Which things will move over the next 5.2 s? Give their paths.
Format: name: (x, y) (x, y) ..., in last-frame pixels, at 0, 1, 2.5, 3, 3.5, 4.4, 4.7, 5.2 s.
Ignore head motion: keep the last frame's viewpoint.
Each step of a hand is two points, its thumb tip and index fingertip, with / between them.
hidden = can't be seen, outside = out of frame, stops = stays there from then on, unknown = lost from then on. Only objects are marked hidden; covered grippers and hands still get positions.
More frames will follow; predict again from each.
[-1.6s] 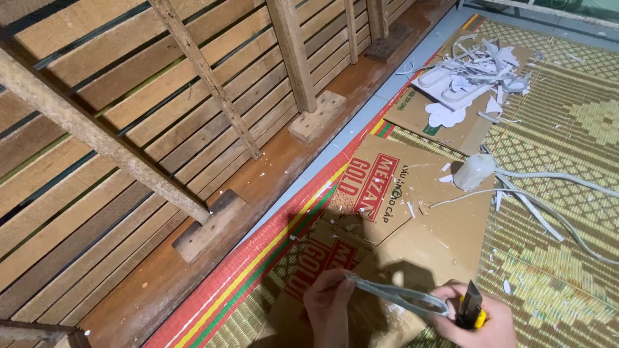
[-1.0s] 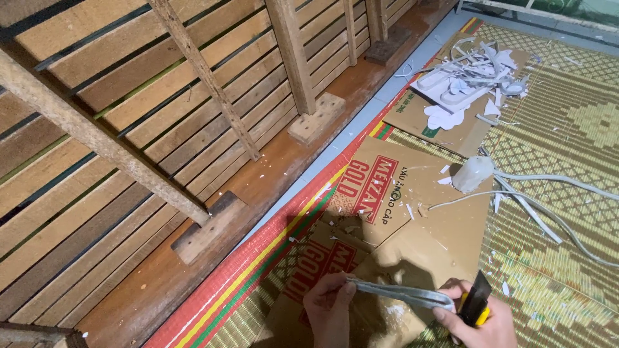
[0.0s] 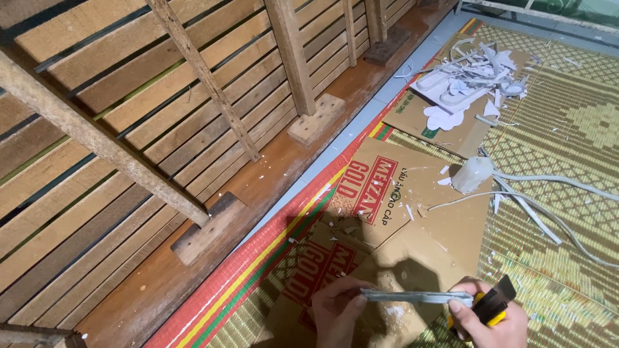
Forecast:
gray cable piece: (414, 297) (407, 297) (405, 312) (412, 301) (438, 272) (372, 290) (387, 298) (374, 285)
yellow and black utility knife: (489, 306) (478, 310) (461, 324) (476, 314) (495, 299) (460, 310) (456, 304) (452, 303)
left hand: (365, 305)/(367, 287) (354, 294)/(355, 262) (408, 336)/(408, 293) (395, 324)/(387, 317) (342, 273)/(359, 311) (376, 299)/(378, 274) (377, 304)/(394, 283) (364, 280)/(372, 271)
right hand: (452, 307)/(452, 297) (440, 320)/(443, 310) (424, 330)/(424, 326) (437, 321)/(438, 314) (466, 292)/(461, 289) (434, 304)/(418, 305) (442, 290)/(423, 288) (439, 292)/(422, 279)

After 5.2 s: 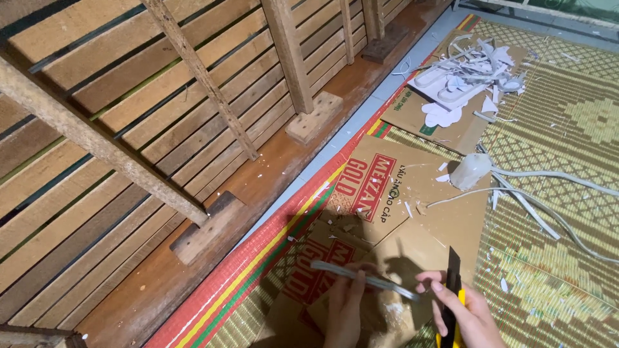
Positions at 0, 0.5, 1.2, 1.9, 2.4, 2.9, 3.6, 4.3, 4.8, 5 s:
gray cable piece: (372, 281) (372, 289) (372, 280) (370, 277) (369, 275) (369, 275) (362, 271) (351, 277) (370, 289) (377, 296)
yellow and black utility knife: (451, 299) (432, 295) (435, 296) (422, 281) (421, 282) (417, 280) (434, 277) (413, 293) (415, 293) (419, 297)
left hand: (362, 276)/(371, 267) (364, 280)/(379, 279) (365, 275)/(371, 265) (363, 275)/(368, 263) (363, 274)/(370, 263) (367, 276)/(369, 263) (363, 277)/(363, 263) (346, 277)/(358, 272) (362, 286)/(367, 282) (370, 297)/(378, 290)
right hand: (438, 287)/(421, 275) (425, 303)/(412, 273) (440, 285)/(416, 293) (433, 302)/(418, 274) (435, 295)/(416, 275) (430, 293)/(416, 293) (443, 288)/(426, 286) (418, 334)/(425, 296) (419, 327)/(421, 295) (422, 329)/(425, 295)

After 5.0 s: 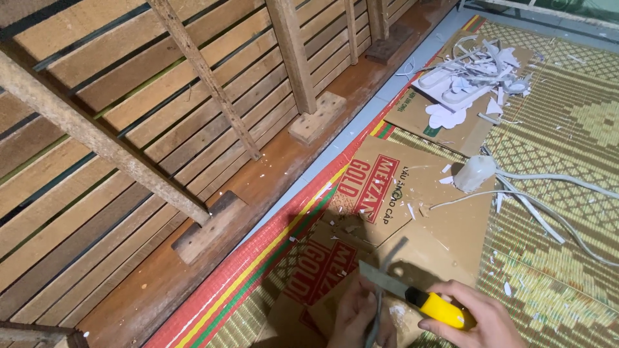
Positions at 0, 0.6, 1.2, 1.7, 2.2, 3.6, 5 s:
gray cable piece: (378, 298) (375, 288) (355, 285) (356, 285) (417, 311) (414, 299) (421, 302)
yellow and black utility knife: (421, 299) (436, 303) (433, 290) (431, 297) (468, 294) (441, 304) (454, 291)
left hand: (371, 298)/(379, 292) (362, 290)/(364, 278) (346, 272)/(352, 274) (348, 274)/(352, 272) (413, 331)/(411, 318) (403, 316)/(403, 303) (409, 321)/(412, 310)
right hand: (423, 331)/(427, 297) (440, 310)/(422, 305) (437, 301)/(423, 316) (429, 334)/(409, 304) (431, 307)/(426, 298) (431, 303)/(429, 311) (445, 295)/(440, 305)

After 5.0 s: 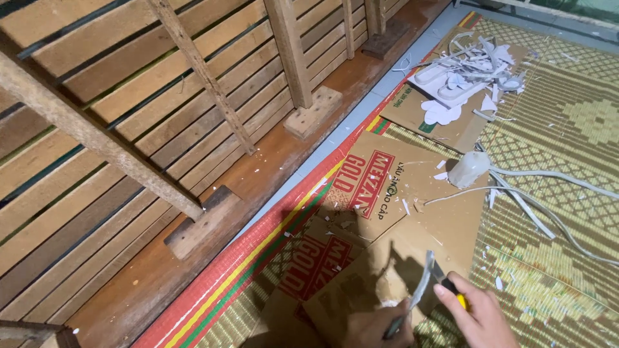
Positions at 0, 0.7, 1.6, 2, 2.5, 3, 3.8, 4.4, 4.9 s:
gray cable piece: (416, 298) (411, 294) (411, 286) (411, 284) (407, 280) (411, 285) (408, 286) (403, 287) (401, 289)
yellow and black utility knife: (448, 287) (423, 314) (426, 311) (422, 307) (419, 305) (424, 303) (420, 304) stops
left hand: (404, 317)/(407, 306) (409, 316)/(399, 316) (411, 308)/(402, 311) (405, 310)/(399, 308) (400, 308)/(396, 306) (401, 303)/(404, 289) (401, 303)/(396, 302) (403, 304)/(394, 296) (398, 302)/(390, 303)
right hand: (439, 291)/(434, 300) (414, 316)/(412, 324) (418, 315)/(419, 324) (417, 312)/(413, 318) (415, 309)/(415, 321) (417, 305)/(416, 312) (411, 306)/(413, 308) (412, 309)/(408, 311) (411, 311)/(404, 305)

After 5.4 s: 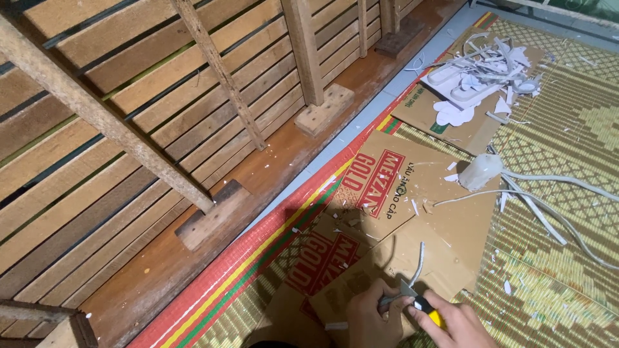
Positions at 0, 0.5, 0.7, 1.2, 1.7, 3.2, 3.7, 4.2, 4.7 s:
gray cable piece: (408, 288) (408, 288) (409, 288) (407, 289) (406, 290) (381, 278) (388, 282) (414, 313) (414, 317)
yellow and black utility knife: (424, 305) (424, 305) (424, 306) (427, 307) (426, 309) (436, 305) (447, 312) (476, 315) (482, 312)
left hand: (406, 301)/(394, 303) (406, 301)/(393, 305) (406, 301)/(391, 307) (408, 305)/(394, 301) (409, 308)/(394, 301) (388, 282)/(379, 288) (395, 290)/(382, 295) (417, 320)/(409, 323) (418, 332)/(406, 324)
right hand: (418, 312)/(411, 303) (420, 309)/(413, 301) (419, 308)/(412, 302) (420, 316)/(410, 307) (418, 314)/(413, 309) (434, 302)/(428, 311) (447, 297)/(428, 306) (454, 295)/(439, 299) (460, 298)/(441, 297)

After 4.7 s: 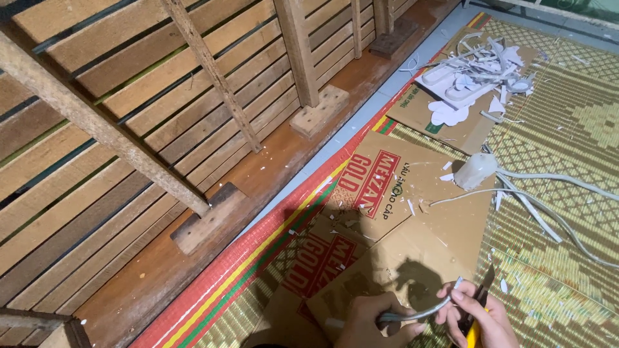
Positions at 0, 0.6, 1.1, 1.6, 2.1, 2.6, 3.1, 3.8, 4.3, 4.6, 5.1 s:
gray cable piece: (411, 316) (415, 304) (402, 293) (406, 292) (407, 289) (408, 290) (406, 293) (405, 294) stops
yellow and black utility knife: (478, 309) (467, 309) (426, 310) (423, 313) (425, 308) (431, 303) (434, 300) (434, 300) (429, 307) (428, 308) (429, 300)
left hand: (415, 331)/(403, 323) (410, 317)/(407, 305) (402, 306)/(397, 296) (401, 308)/(394, 306) (402, 304)/(396, 306) (404, 302)/(399, 307) (402, 309)/(396, 310) (400, 308)/(394, 303) (401, 307)/(400, 318) (399, 306)/(398, 320) (396, 309)/(398, 322)
right hand: (456, 296)/(437, 295) (447, 301)/(424, 293) (418, 314)/(420, 314) (415, 317)/(417, 321) (417, 309)/(419, 308) (422, 303)/(426, 300) (427, 301)/(431, 290) (426, 302)/(432, 297) (424, 307)/(425, 303) (422, 308)/(429, 312) (441, 297)/(440, 284)

